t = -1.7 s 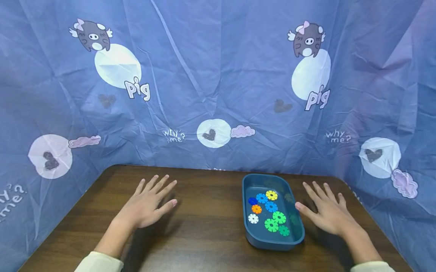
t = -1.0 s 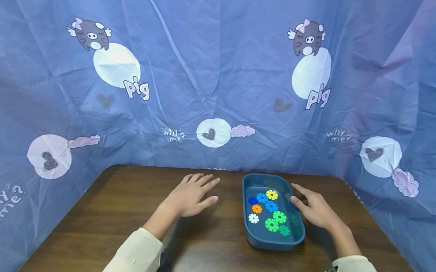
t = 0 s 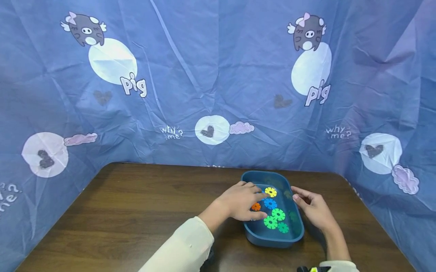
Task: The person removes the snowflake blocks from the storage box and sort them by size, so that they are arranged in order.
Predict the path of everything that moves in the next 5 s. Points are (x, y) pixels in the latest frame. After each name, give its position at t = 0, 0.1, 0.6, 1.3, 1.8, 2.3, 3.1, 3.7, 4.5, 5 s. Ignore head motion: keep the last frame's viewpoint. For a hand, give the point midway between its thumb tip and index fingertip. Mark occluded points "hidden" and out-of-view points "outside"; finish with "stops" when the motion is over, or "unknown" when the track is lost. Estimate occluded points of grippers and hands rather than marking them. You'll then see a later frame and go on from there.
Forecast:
light green snowflake block: (270, 222) (270, 222) (272, 222) (272, 212) (256, 176) (230, 173) (229, 184) stops
left hand: (264, 202) (266, 205) (270, 217) (269, 205) (251, 172) (225, 169) (220, 175) (260, 175) (276, 211) (275, 208)

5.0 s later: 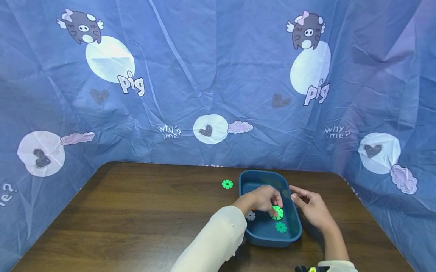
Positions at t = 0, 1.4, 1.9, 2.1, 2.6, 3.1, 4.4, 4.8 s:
light green snowflake block: (277, 212) (219, 177) (215, 182) stops
left hand: (273, 208) (214, 172) (210, 179) (208, 178) (229, 167) (260, 180) (271, 204) (269, 191)

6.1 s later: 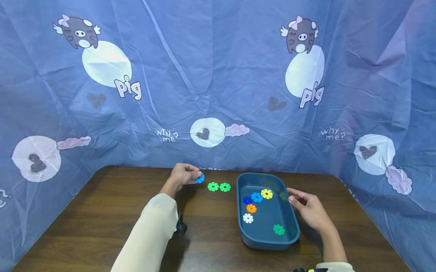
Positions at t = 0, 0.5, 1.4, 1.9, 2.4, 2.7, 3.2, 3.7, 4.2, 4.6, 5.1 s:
light blue snowflake block: (199, 178) (199, 183) stops
yellow snowflake block: (266, 194) (266, 194) (266, 194) (266, 194) (266, 194) (266, 194) (267, 194) (271, 200) (271, 202) (272, 204) (272, 205)
left hand: (200, 171) (198, 175) (198, 175) (220, 164) (256, 174) (268, 185) (268, 194) (267, 199) (268, 196) (269, 200) (269, 200)

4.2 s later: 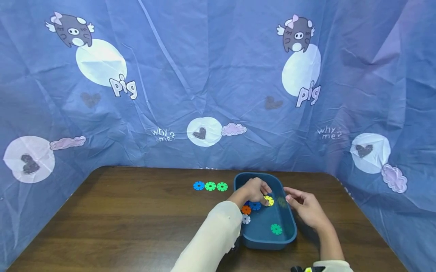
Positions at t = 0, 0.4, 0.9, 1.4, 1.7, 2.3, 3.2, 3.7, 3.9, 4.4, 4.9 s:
yellow snowflake block: (268, 201) (269, 203) (269, 205) (263, 188) (247, 176) (203, 172) (187, 185) stops
left hand: (265, 196) (266, 199) (266, 199) (258, 183) (241, 171) (200, 168) (182, 179) (209, 168) (225, 169) (249, 184) (256, 198)

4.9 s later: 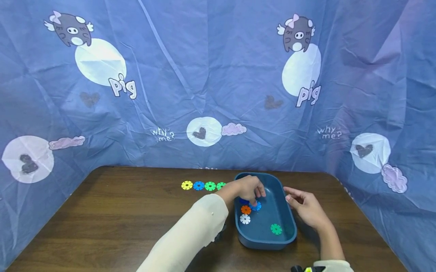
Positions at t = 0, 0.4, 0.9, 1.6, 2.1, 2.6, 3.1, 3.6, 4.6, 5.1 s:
light blue snowflake block: (255, 206) (258, 206) (260, 208) (237, 180) (192, 176) (174, 182) stops
left hand: (255, 198) (255, 203) (257, 201) (231, 174) (188, 173) (171, 180) (171, 177) (213, 170) (275, 226) (272, 223)

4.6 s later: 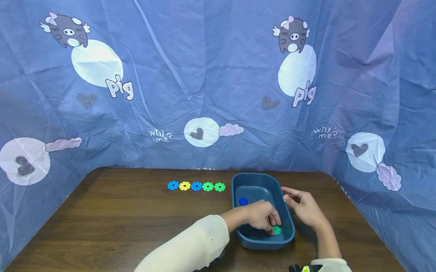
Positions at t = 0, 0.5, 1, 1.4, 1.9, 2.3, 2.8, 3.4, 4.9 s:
small dark green snowflake block: (276, 230) (275, 228) (252, 196) (206, 179) (169, 181) (164, 184) stops
small white snowflake block: (243, 220) (243, 220) (243, 220) (243, 220) (243, 220) (243, 220) (243, 220) (243, 220) (259, 222)
small orange snowflake block: (244, 211) (244, 211) (244, 211) (244, 211) (244, 211) (244, 211) (244, 211) (244, 211) (259, 214)
left hand: (272, 225) (270, 222) (246, 189) (201, 175) (168, 177) (163, 180) (161, 181) unknown

